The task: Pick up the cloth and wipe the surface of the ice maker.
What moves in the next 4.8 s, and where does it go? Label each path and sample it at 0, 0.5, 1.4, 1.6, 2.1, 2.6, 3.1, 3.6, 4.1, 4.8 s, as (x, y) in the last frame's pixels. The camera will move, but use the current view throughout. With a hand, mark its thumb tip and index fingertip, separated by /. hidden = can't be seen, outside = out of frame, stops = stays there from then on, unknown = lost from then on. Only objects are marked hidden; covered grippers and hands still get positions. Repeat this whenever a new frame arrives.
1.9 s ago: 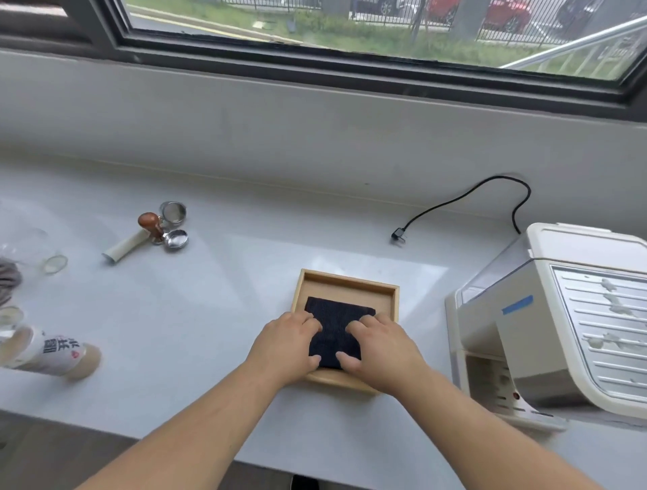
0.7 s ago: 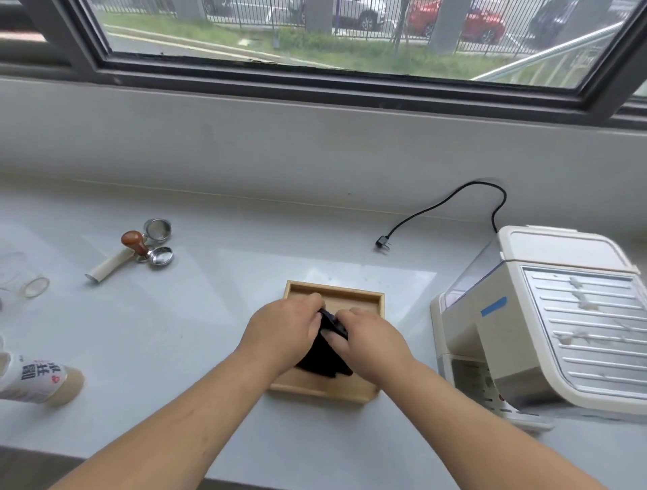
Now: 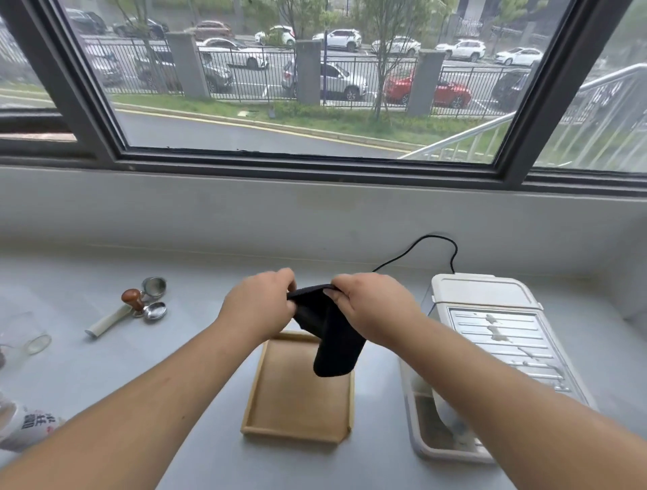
dark navy cloth: (332, 328) (388, 257) (556, 270) (538, 291) (474, 292) (482, 296) (508, 354) (523, 375) (506, 320) (490, 305)
left hand: (284, 296)/(289, 292) (334, 201)/(333, 209) (515, 275)/(508, 255) (511, 330)/(490, 271) (506, 332)/(465, 308) (506, 330)/(461, 282) (516, 304)/(485, 300) (505, 304)/(478, 295) (507, 303)/(474, 285) (472, 287)/(467, 276)
right hand: (329, 286)/(349, 301) (447, 206)/(444, 216) (609, 208)/(597, 233) (575, 237)/(573, 259) (493, 307)/(474, 279) (494, 320)/(484, 315) (517, 374)/(500, 371) (548, 384)/(520, 380) (524, 319)/(504, 318) (476, 320)/(449, 301)

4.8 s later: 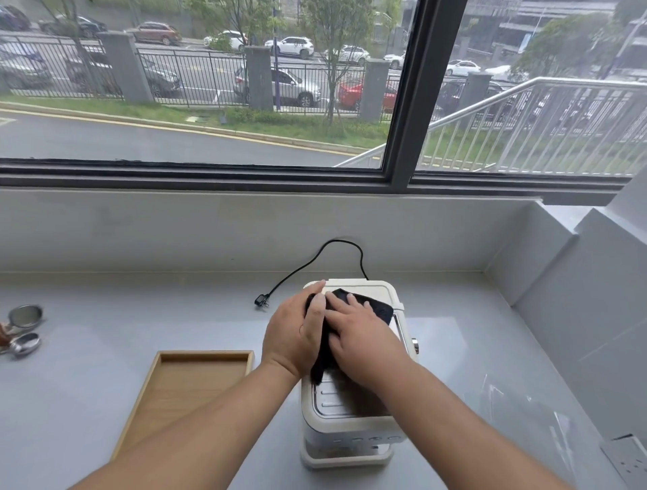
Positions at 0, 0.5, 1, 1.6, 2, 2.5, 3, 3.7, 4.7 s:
dark navy cloth: (344, 311) (337, 388) (360, 391) (347, 309) (347, 296) (364, 330) (351, 403) (387, 370) (325, 293)
left hand: (316, 296)/(327, 283) (356, 306)/(344, 290) (351, 319)/(341, 297) (352, 314)/(338, 295) (334, 304)/(317, 275) (349, 316)/(340, 291) (357, 309)/(344, 290) (363, 334)/(341, 297) (323, 314)/(315, 310)
right hand: (330, 328)/(311, 310) (352, 381)/(332, 373) (392, 379)/(365, 365) (357, 314)/(347, 312) (334, 303)/(328, 290) (345, 347)/(324, 314) (373, 401)/(337, 376) (423, 371)/(393, 335) (317, 279)/(312, 277)

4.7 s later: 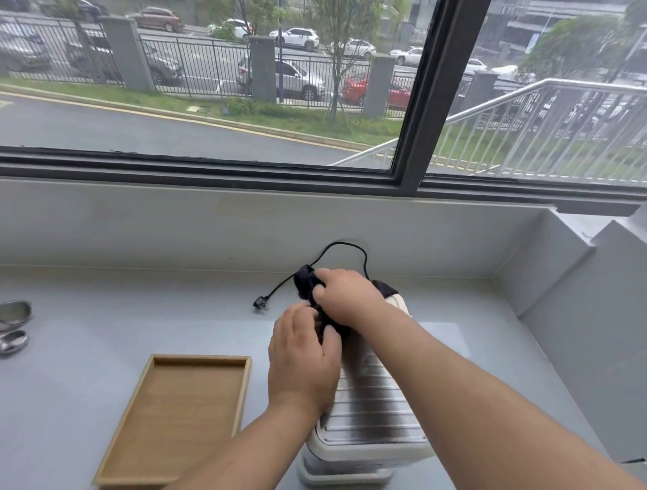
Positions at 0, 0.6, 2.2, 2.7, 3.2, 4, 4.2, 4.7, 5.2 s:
dark navy cloth: (329, 303) (298, 393) (298, 364) (295, 413) (313, 486) outside outside (415, 486) (416, 476)
left hand: (328, 329)/(319, 323) (262, 305)/(298, 320) (293, 345)/(301, 336) (286, 401)/(291, 392) (297, 440)/(289, 443) outside outside outside (525, 455)/(516, 419)
right hand: (322, 288)/(316, 285) (276, 377)/(270, 357) (347, 388)/(340, 360) (348, 388)/(340, 359) (351, 387)/(341, 359) outside outside outside (429, 448)/(430, 442)

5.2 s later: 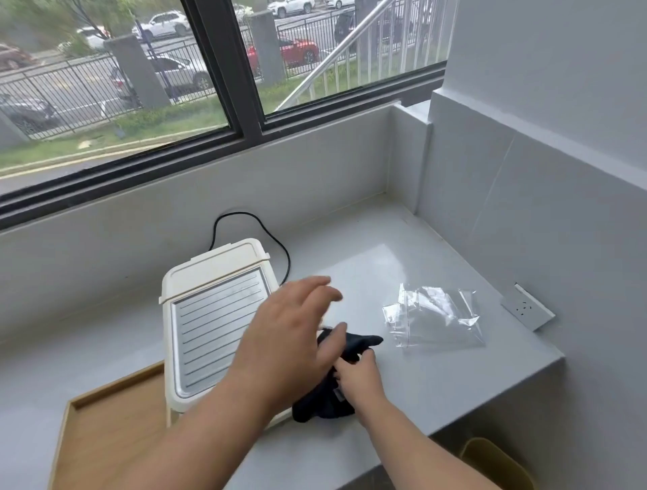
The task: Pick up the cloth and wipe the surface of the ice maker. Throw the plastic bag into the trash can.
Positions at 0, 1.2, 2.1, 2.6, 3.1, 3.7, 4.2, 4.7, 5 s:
dark navy cloth: (332, 384) (309, 311) (300, 276) (231, 269) (221, 292) (228, 309) (232, 314) stops
left hand: (342, 324)/(339, 298) (260, 304)/(235, 266) (261, 303)/(235, 267) (247, 302)/(222, 293) (192, 331)/(178, 298) (153, 355)/(159, 283) (218, 362)/(224, 272) (339, 358)/(333, 276) (415, 343)/(401, 274)
right hand: (332, 357)/(342, 352) (299, 307)/(292, 307) (288, 269)/(276, 262) (223, 273)/(210, 270) (207, 321)/(203, 325) (179, 318)/(199, 262) (245, 357)/(287, 277) (361, 352)/(398, 284) (435, 338)/(465, 281)

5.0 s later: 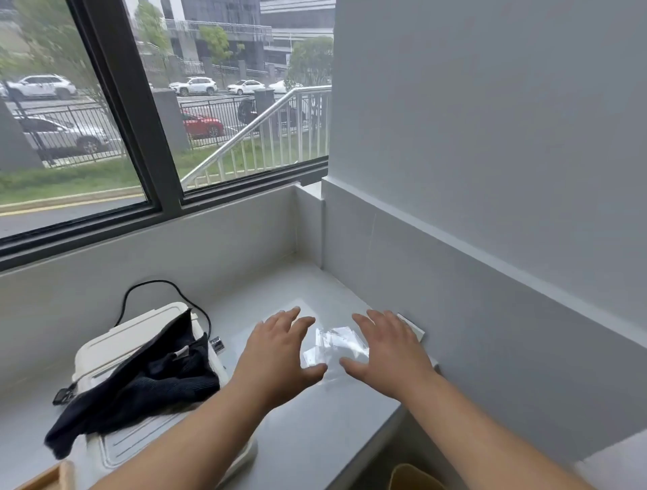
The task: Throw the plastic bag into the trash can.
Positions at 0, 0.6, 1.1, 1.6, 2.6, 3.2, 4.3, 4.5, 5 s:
clear plastic bag: (334, 349) (334, 349) (334, 349) (351, 346) (349, 332) (336, 325) (317, 357) (349, 360) (410, 378)
left hand: (327, 362)/(312, 312) (355, 377)/(339, 344) (346, 371)/(329, 357) (319, 371)/(311, 362) (335, 341)/(332, 348) (330, 275)/(325, 281) (349, 323)/(351, 334) (340, 337)/(362, 336) (377, 336)/(359, 320)
right hand: (342, 357)/(357, 311) (370, 368)/(374, 337) (378, 378)/(379, 350) (371, 386)/(369, 359) (351, 353)/(355, 332) (349, 294)/(353, 278) (339, 346)/(343, 340) (388, 342)/(365, 335) (472, 376)/(449, 362)

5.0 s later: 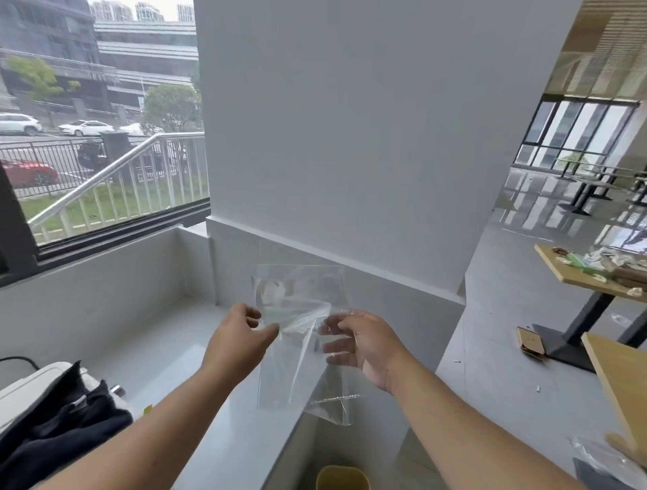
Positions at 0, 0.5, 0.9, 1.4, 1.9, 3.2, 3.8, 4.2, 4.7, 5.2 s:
clear plastic bag: (301, 341) (380, 340) (378, 321) (362, 335) (372, 344) (379, 402) (358, 453) (345, 460) (335, 475) (334, 485)
left hand: (275, 323)/(260, 317) (335, 316)/(337, 313) (337, 304)/(350, 298) (341, 307)/(344, 292) (353, 314)/(374, 311) (357, 389)/(349, 356) (317, 427)/(314, 394) (309, 428)/(310, 408) stops
right hand: (340, 329)/(325, 325) (400, 311)/(394, 309) (412, 316)/(404, 305) (412, 329)/(392, 326) (386, 334)/(369, 334) (381, 428)/(387, 412) (362, 482)/(365, 462) (346, 479)/(350, 469) (331, 488)/(336, 488) outside

